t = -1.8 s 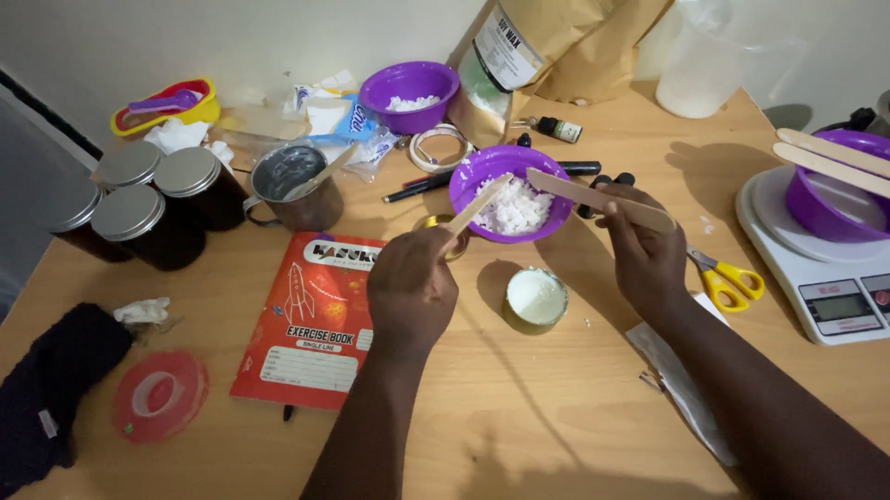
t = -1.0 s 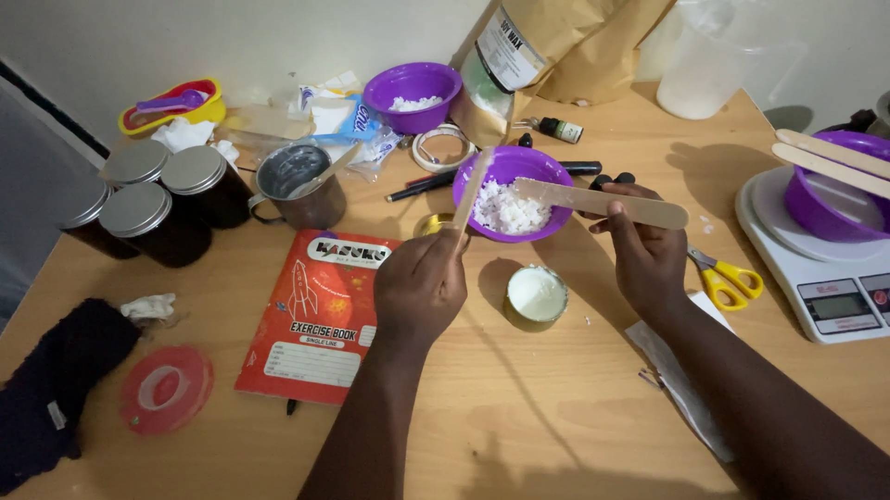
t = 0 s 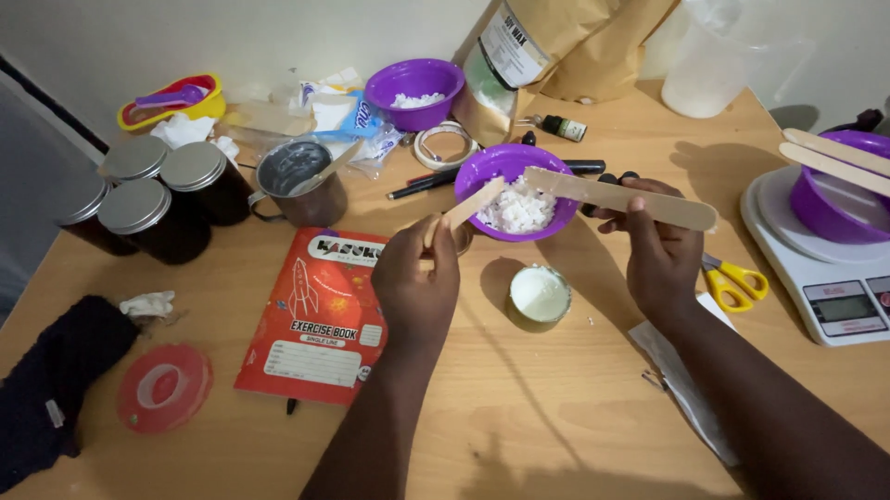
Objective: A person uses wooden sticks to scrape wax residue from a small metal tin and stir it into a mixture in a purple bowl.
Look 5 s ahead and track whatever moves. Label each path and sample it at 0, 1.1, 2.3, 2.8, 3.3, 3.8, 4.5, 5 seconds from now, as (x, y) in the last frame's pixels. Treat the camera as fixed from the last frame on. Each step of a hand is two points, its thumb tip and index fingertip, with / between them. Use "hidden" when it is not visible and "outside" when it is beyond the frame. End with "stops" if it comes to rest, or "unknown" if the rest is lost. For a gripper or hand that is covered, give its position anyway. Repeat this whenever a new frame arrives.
wooden craft stick: (620, 199) (617, 275) (613, 273) (612, 300) (609, 260) (606, 241) (596, 235) (603, 270)
left hand: (440, 222)/(436, 224) (552, 337)/(535, 268) (544, 327)/(534, 274) (543, 326)/(539, 275) (541, 331)/(537, 275) (541, 331)/(534, 267) (537, 328)/(536, 265) (535, 324)/(523, 269)
right hand: (636, 202)/(626, 182) (635, 265)/(620, 229) (632, 270)/(603, 268) (611, 298)/(578, 295) (629, 250)/(605, 262) (633, 222)/(609, 234) (635, 190)/(611, 213) (628, 264)/(602, 267)

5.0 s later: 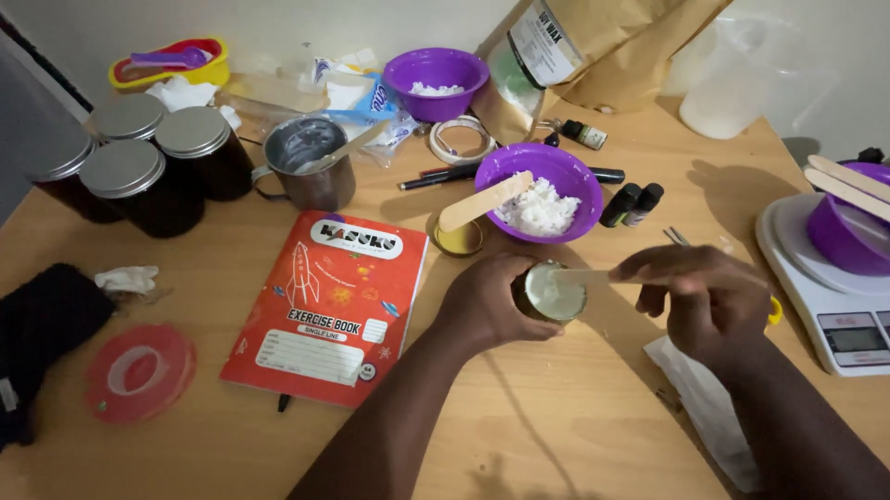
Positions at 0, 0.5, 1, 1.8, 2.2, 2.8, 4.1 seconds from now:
wooden craft stick: (648, 279) (646, 303) (645, 282) (648, 262) (650, 254) (622, 250) (648, 276)
small round metal tin of wax: (552, 293) (553, 293) (552, 293) (553, 294) (555, 295) (543, 294) (534, 286)
right hand: (681, 274)/(643, 276) (658, 306)/(640, 307) (663, 285)/(638, 284) (675, 256)/(632, 261) (685, 243)/(645, 249) (670, 216)/(633, 228) (670, 284)/(637, 275)

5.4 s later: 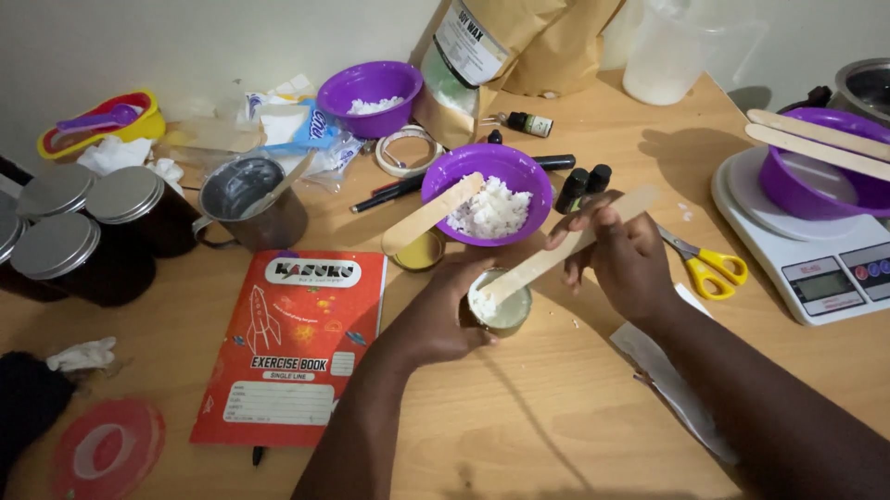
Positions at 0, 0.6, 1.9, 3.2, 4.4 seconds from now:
wooden craft stick: (569, 244) (571, 305) (570, 243) (573, 280) (563, 242)
right hand: (609, 207)/(575, 226) (575, 314)/(558, 308) (612, 209)/(575, 227) (582, 281)/(560, 276) (602, 196)/(570, 216)

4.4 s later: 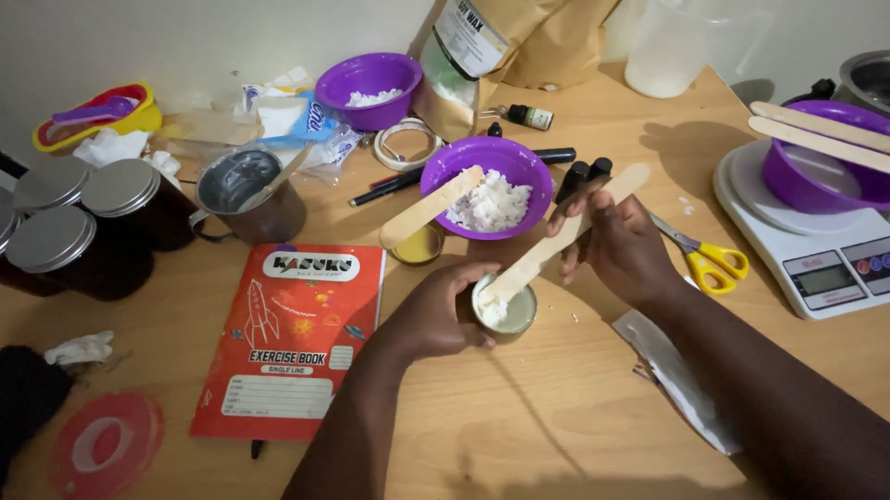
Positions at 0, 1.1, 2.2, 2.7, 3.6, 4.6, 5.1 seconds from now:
wooden craft stick: (563, 237) (567, 271) (574, 240) (586, 288) (581, 240) (596, 281) (584, 274)
small round metal tin of wax: (502, 306) (491, 280) (502, 291) (496, 285) stops
left hand: (494, 348)/(497, 268) (516, 313)/(495, 255) (507, 329)/(498, 247) (503, 332)/(498, 259) (503, 331)/(494, 253) (525, 331)/(501, 259) (524, 327)/(499, 258)
right hand: (602, 191)/(570, 211) (581, 266)/(559, 252) (620, 204)/(578, 220) (596, 299)/(572, 286) (630, 239)/(585, 235) (614, 274)/(591, 267) (592, 275)/(575, 269)

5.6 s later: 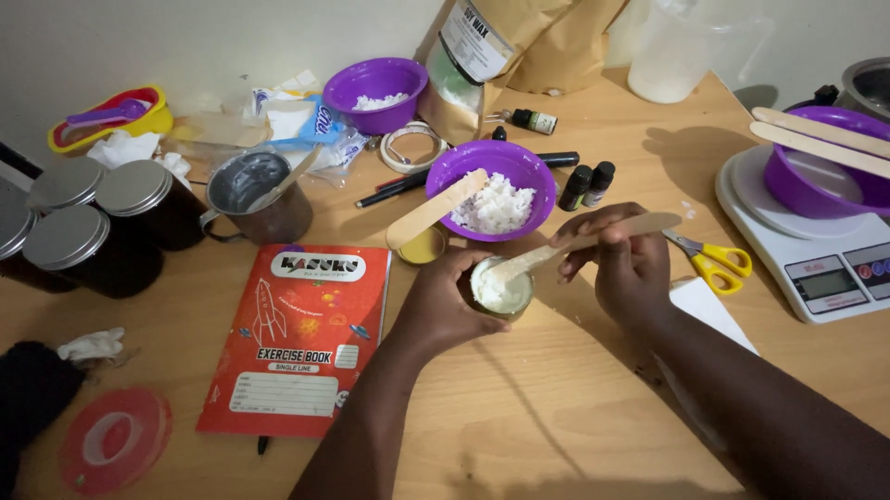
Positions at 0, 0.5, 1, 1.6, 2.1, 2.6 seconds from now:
wooden craft stick: (583, 240) (571, 242) (590, 233) (638, 219) (609, 188) (607, 189)
small round metal tin of wax: (499, 287) (509, 308) (510, 293) (508, 254) (495, 132) hidden
left hand: (514, 333)/(498, 265) (513, 347)/(513, 268) (517, 335)/(515, 252) (503, 289)/(495, 214) (450, 160)/(511, 116) (475, 159)/(527, 138)
right hand: (617, 234)/(585, 234) (608, 207)/(576, 225) (647, 199)/(601, 204) (743, 214)/(650, 215) (646, 192)/(613, 186) (628, 187)/(604, 179)

